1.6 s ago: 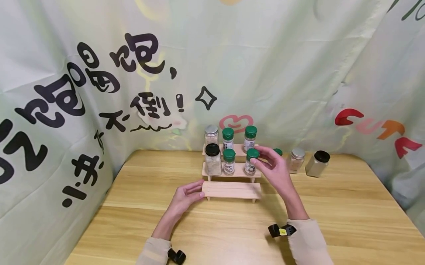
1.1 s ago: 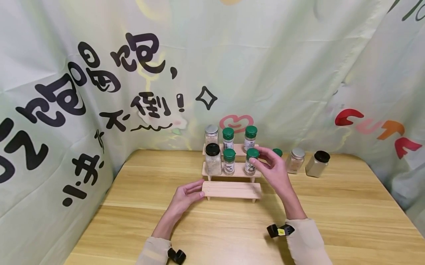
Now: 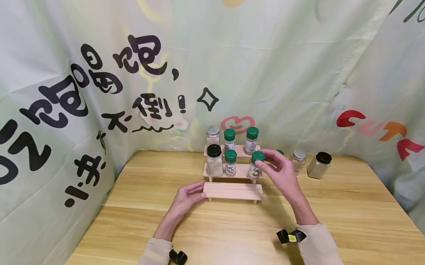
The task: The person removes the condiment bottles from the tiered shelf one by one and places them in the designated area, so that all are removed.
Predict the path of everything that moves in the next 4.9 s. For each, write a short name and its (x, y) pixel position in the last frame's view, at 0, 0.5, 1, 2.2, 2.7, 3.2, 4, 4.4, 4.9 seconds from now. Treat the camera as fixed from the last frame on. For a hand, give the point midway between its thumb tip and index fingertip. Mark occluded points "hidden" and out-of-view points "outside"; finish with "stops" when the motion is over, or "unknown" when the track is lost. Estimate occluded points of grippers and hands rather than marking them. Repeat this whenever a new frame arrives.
small green-capped spice bottle: (256, 165) (264, 168) (271, 172) (279, 177) stops
right hand: (263, 158) (270, 161) (278, 166) (288, 170) (287, 171) (287, 171) (289, 171) (293, 167) (283, 170)

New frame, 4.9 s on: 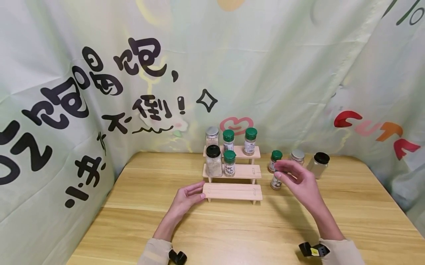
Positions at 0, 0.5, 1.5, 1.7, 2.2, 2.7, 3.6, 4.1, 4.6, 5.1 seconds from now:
small green-capped spice bottle: (230, 163) (230, 163) (230, 163) (230, 163) (230, 163) (230, 163) (230, 163) (233, 164) (237, 169) (244, 171)
right hand: (281, 170) (267, 174) (249, 164) (245, 162) (238, 158) (233, 157) (232, 156) (236, 158) (241, 162) (250, 164)

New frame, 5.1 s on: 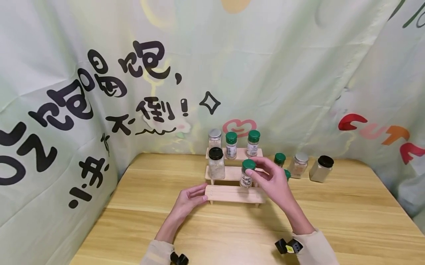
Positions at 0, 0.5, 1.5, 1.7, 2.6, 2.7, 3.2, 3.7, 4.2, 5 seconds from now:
small green-capped spice bottle: (247, 173) (257, 175) (283, 174) (293, 172) (302, 177) (302, 177) (301, 182) stops
right hand: (252, 167) (264, 168) (294, 168) (304, 167) (314, 171) (313, 172) (311, 176) (310, 178) (311, 178) (314, 170)

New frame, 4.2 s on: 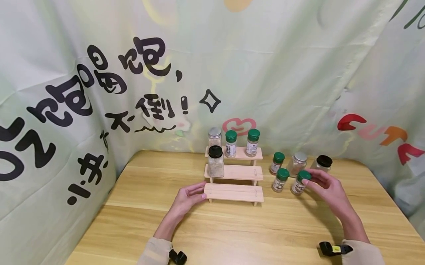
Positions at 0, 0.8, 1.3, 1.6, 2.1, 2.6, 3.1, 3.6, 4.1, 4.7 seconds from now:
right hand: (310, 177) (313, 169) (296, 169) (286, 169) (266, 165) (248, 161) (232, 156) (223, 154) (220, 154) (218, 153)

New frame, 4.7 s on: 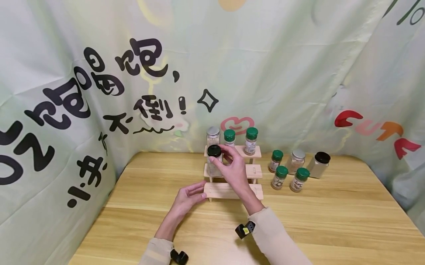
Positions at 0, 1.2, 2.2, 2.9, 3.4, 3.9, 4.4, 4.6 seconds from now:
black-lidded glass jar of white seasoning: (214, 161) (222, 167) (244, 171) (266, 173) (283, 172) (301, 172) (313, 171) (318, 170)
right hand: (217, 152) (224, 158) (249, 162) (273, 164) (293, 163) (312, 163) (327, 163) (331, 162)

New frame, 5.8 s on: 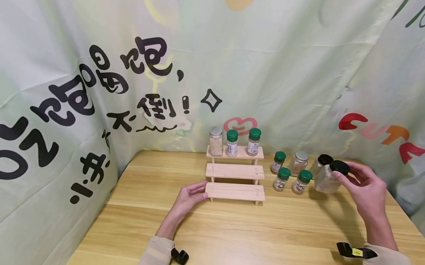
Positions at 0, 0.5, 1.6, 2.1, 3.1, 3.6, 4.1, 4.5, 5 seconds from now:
black-lidded glass jar of white seasoning: (331, 177) (327, 181) (325, 185) (326, 184) (332, 184) stops
right hand: (345, 170) (341, 175) (338, 177) (342, 173) (317, 168) (300, 163) (283, 152) (272, 143) (264, 134)

